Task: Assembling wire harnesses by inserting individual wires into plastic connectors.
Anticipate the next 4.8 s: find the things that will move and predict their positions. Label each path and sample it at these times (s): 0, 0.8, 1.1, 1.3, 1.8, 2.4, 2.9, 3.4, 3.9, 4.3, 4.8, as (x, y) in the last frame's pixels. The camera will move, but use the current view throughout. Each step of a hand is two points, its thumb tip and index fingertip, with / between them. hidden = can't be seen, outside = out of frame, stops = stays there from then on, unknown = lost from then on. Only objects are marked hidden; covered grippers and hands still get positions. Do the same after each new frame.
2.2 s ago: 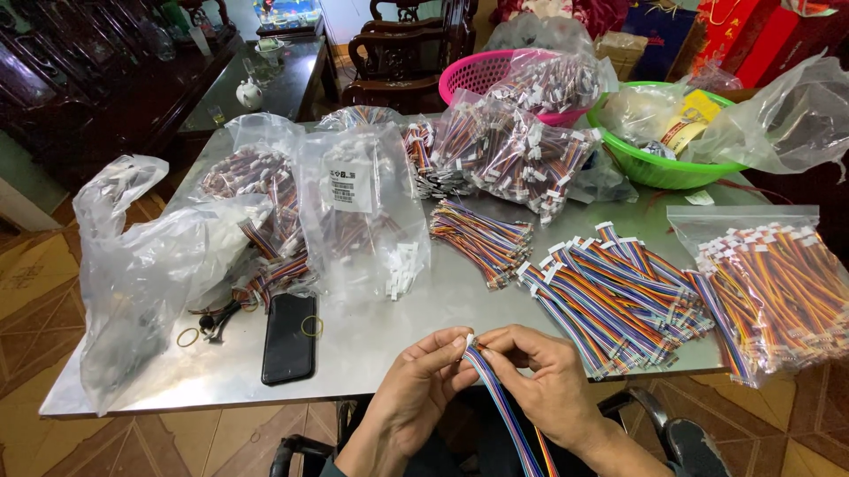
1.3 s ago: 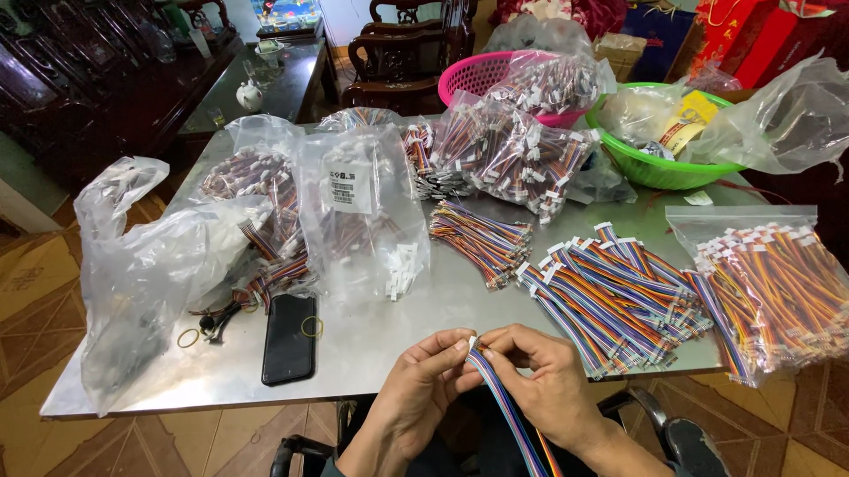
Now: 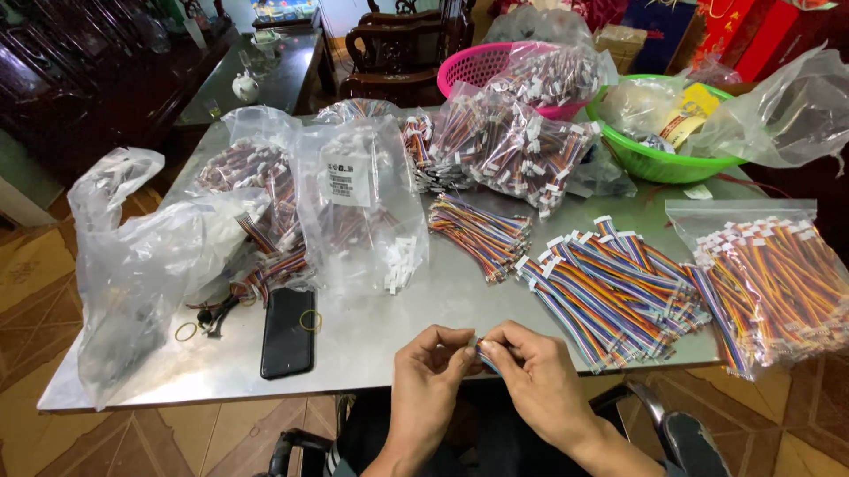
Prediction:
multicolored ribbon cable with loose wire ends: hidden hidden (468, 236) (453, 281) (459, 300) (463, 333) (480, 327) (494, 348) (479, 392) (478, 403) (500, 411)
left hand: (475, 348)/(475, 340) (453, 340)/(458, 339) (452, 330)/(457, 325) (455, 329)/(460, 328) (459, 358)/(454, 372) (459, 379)/(457, 389) (473, 386)/(466, 397) (482, 407)/(475, 420) (479, 358)/(474, 350) (473, 352)/(466, 360) (478, 348)/(473, 358)
right hand: (483, 344)/(483, 358) (502, 232)/(496, 239) (485, 243)/(487, 224) (462, 323)/(458, 299) (455, 352)/(459, 360) (472, 353)/(473, 355) (458, 370)/(472, 384) (487, 329)/(497, 332) (467, 358)/(490, 370) (464, 366)/(480, 379) (472, 374)/(491, 382)

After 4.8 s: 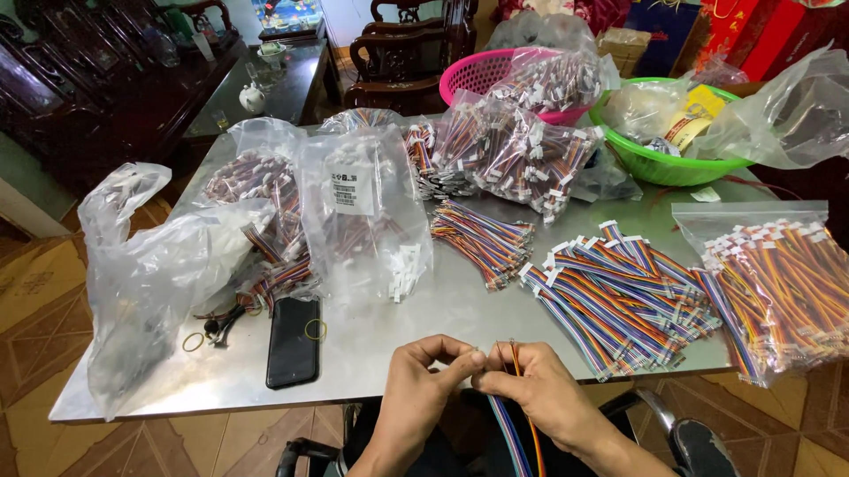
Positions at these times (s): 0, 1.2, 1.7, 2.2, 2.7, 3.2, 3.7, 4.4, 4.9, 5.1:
multicolored ribbon cable with loose wire ends: (505, 419) (521, 390) (522, 384) (499, 354) (490, 357) (493, 357) (523, 402) (512, 399) (499, 367) (495, 367)
small white plastic connector: hidden hidden hidden (457, 338) (457, 345) (459, 349) (464, 352) (404, 321) stops
left hand: (482, 355)/(477, 365) (395, 302)/(388, 304) (414, 325)/(416, 308) (455, 339)/(462, 327) (453, 337)/(461, 332) (458, 340)/(464, 338) (462, 356)/(467, 342) (468, 352)/(468, 344) (474, 355)/(473, 365) (468, 353)/(464, 366)
right hand: (477, 381)/(496, 389) (484, 348)/(488, 360) (486, 344)/(506, 364) (481, 355)/(479, 362) (470, 362)/(469, 370) (476, 361)/(494, 379) (480, 367)/(482, 383) (471, 357)/(481, 374) (477, 368)/(495, 387) (473, 368)/(493, 389)

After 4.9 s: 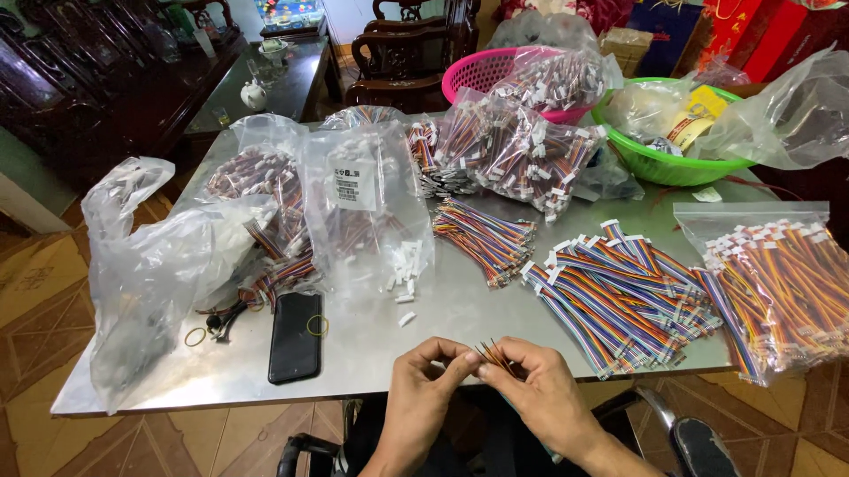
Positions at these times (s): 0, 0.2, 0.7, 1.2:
multicolored ribbon cable with loose wire ends: (501, 364) (498, 365) (507, 348) (509, 346)
small white plastic connector: (407, 318) (407, 318) (401, 318) (441, 337)
left hand: (477, 353)/(476, 363) (471, 351)/(466, 363) (418, 329)/(406, 308) (451, 344)/(444, 333)
right hand: (480, 366)/(498, 385) (476, 365)/(496, 386) (490, 347)/(487, 356) (489, 345)/(497, 360)

